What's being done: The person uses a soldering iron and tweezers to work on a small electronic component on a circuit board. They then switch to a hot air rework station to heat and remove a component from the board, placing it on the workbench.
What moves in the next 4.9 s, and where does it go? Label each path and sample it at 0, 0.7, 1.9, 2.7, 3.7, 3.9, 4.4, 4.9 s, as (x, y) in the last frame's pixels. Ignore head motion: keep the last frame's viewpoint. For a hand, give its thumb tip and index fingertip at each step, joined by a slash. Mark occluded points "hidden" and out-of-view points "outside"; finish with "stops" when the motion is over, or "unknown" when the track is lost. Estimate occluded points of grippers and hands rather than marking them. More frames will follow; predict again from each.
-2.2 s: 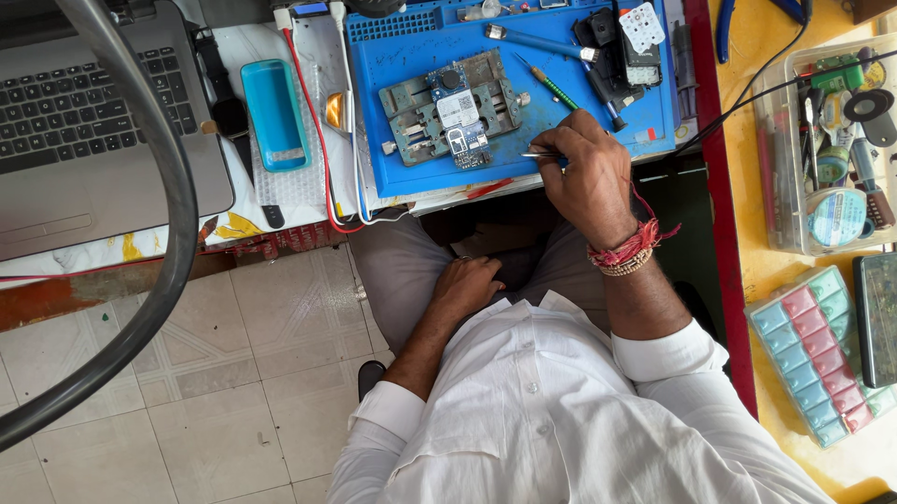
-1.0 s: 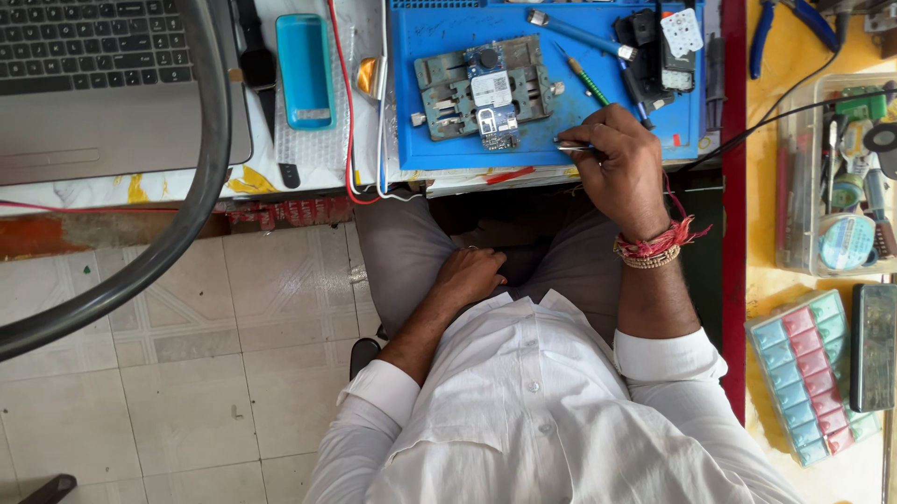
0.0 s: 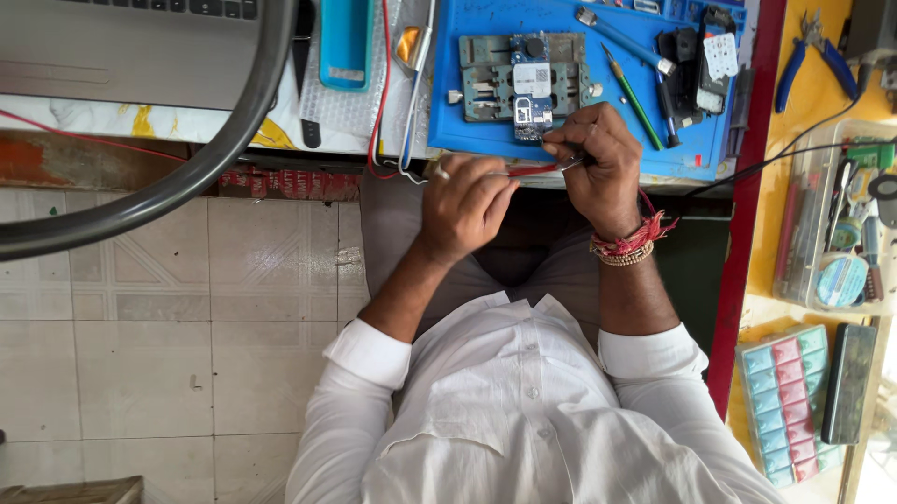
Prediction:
metal tweezers: (569, 162) (557, 156) (558, 156) (641, 153) (623, 155) stops
left hand: (516, 186)/(506, 183) (517, 145)/(513, 123) (519, 151)/(511, 124) (520, 156)/(523, 142) (503, 149)/(508, 146) stops
right hand: (549, 142)/(554, 135) (544, 135)/(542, 128) (540, 139)/(542, 129) (636, 157)/(603, 139) (622, 160)/(593, 155) (619, 159)/(586, 148) stops

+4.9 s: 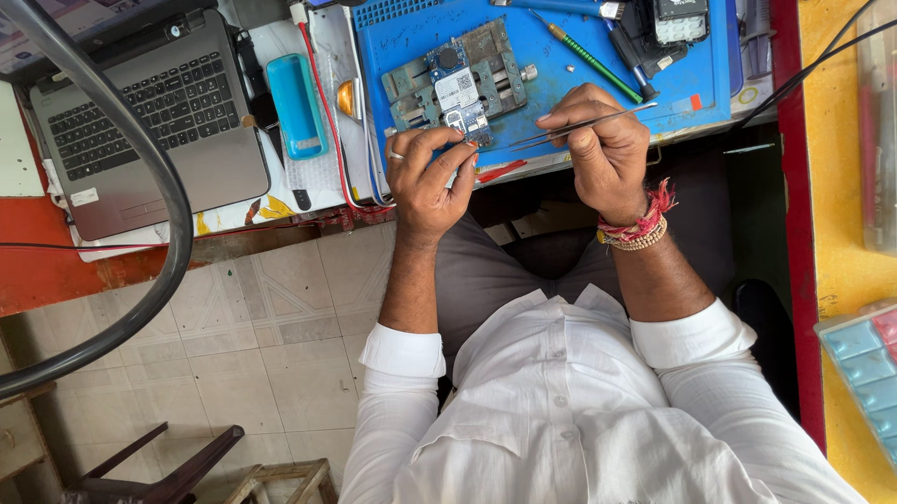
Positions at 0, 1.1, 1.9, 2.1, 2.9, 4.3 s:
metal tweezers: (583, 125) (584, 123) (593, 100) (568, 105) (522, 138) (553, 125)
left hand: (475, 152)/(471, 150) (475, 150)/(472, 149) (470, 149)/(454, 132) (470, 149)/(448, 128) (453, 143)/(438, 118) (471, 148)/(444, 121)
right hand: (571, 134)/(544, 123) (570, 135)/(545, 124) (594, 101)/(568, 114) (533, 119)/(532, 114) (497, 131)/(487, 120) (520, 114)/(512, 109)

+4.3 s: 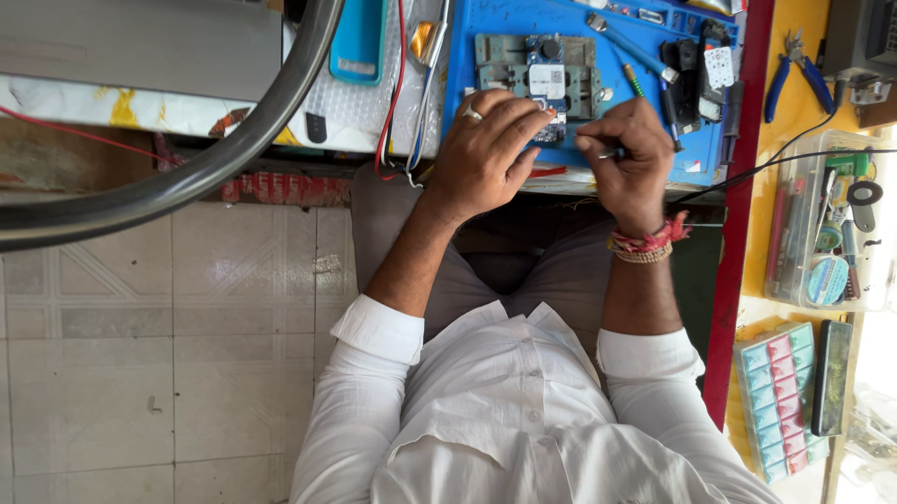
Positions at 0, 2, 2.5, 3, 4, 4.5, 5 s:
metal tweezers: (611, 154) (699, 150) (676, 168) (669, 150) outside outside outside
hot air gun with hose: hidden hidden hidden hidden (199, 162) (210, 191) (222, 188)
right hand: (579, 136)/(585, 129) (702, 146)/(690, 145) (667, 164)/(672, 160) (654, 143)/(659, 135) outside outside outside

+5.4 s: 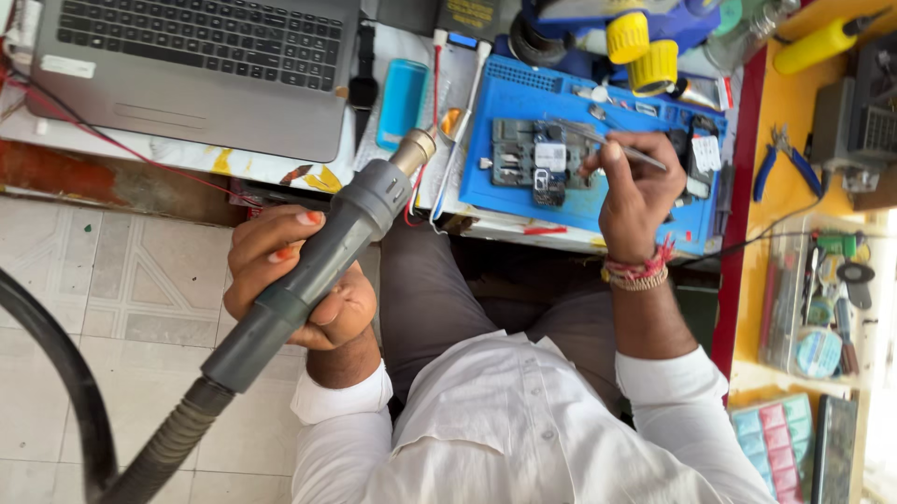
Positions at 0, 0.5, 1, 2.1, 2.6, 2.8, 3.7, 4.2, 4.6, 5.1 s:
metal tweezers: (617, 147) (620, 239) (611, 242) (602, 239) (603, 238) (603, 239) (600, 239) (597, 242) stops
hot air gun with hose: (320, 260) (492, 206) (589, 160) (590, 157) (591, 158) (592, 164) (588, 167) (588, 166) (597, 169) (601, 165)
left hand: (331, 304)/(288, 255) (508, 218)/(483, 169) (614, 189)/(592, 169) (615, 185)/(592, 166) (614, 190)/(594, 167) (619, 195)/(597, 173) (610, 198)/(587, 171) (612, 199)/(586, 172) (624, 198)/(596, 166) (622, 196)/(599, 155)
right hand: (610, 146)/(613, 140) (619, 238)/(623, 232) (602, 237)/(609, 235) (594, 231)/(602, 233) (596, 232)/(603, 234) (595, 233)/(601, 236) (591, 232)/(599, 236) (590, 235)/(597, 240) stops

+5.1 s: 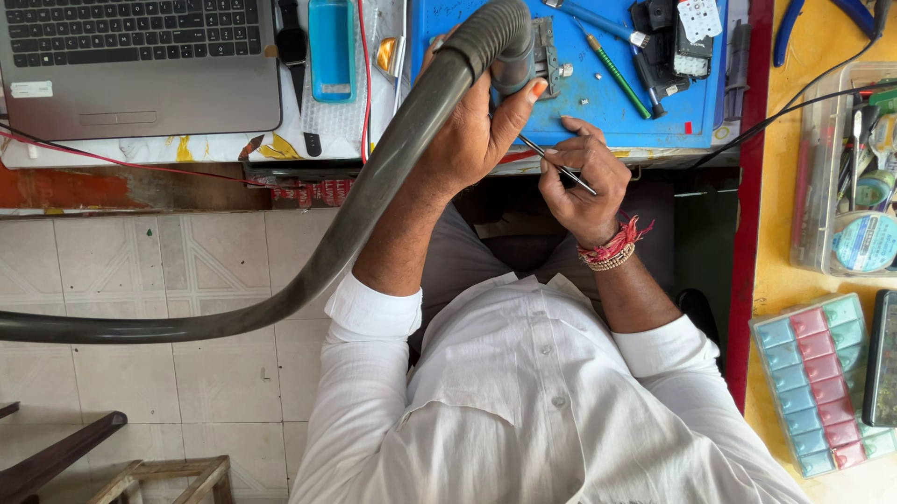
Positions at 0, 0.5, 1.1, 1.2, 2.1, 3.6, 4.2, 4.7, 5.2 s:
metal tweezers: (556, 165) (554, 164) (554, 165) (553, 165) (557, 166) (557, 166) (617, 149) (648, 109) (654, 89)
hot air gun with hose: (512, 64) (507, 61) (504, 66) (502, 66) (507, 68) (505, 68) (497, 67) (495, 76) (496, 76)
left hand: (543, 96)/(508, 53) (538, 93)/(510, 68) (536, 96)/(504, 75) (537, 98)/(505, 74) (536, 98)/(504, 60) (538, 99)/(509, 74) (529, 96)/(504, 71) (531, 99)/(503, 75) (530, 100)/(502, 79)
right hand: (549, 156)/(551, 160) (546, 155)/(550, 159) (546, 156)/(548, 160) (546, 155)/(548, 159) (549, 157)/(551, 161) (551, 158)/(554, 161) (608, 142)/(609, 134) (642, 106)/(662, 90) (656, 85)/(711, 52)

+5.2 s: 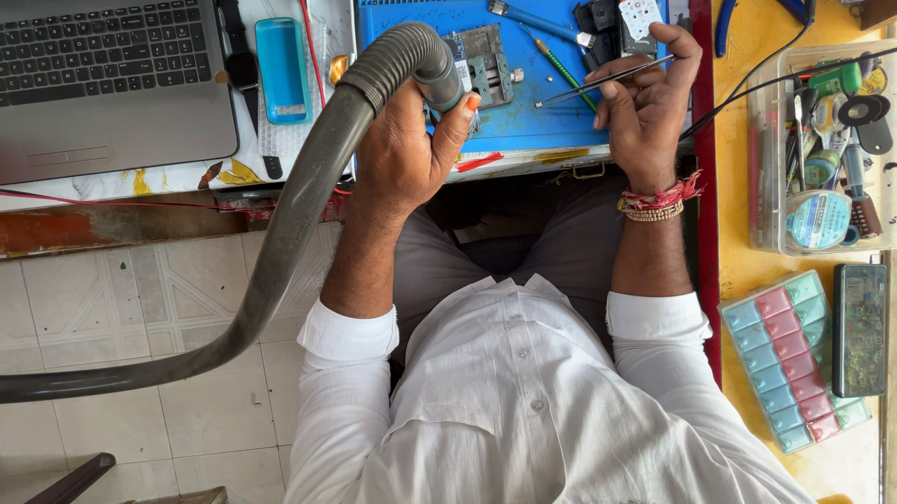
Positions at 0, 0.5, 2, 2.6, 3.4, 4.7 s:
right hand: (606, 77)/(654, 41) (600, 78)/(642, 39) (599, 81)/(635, 50) stops

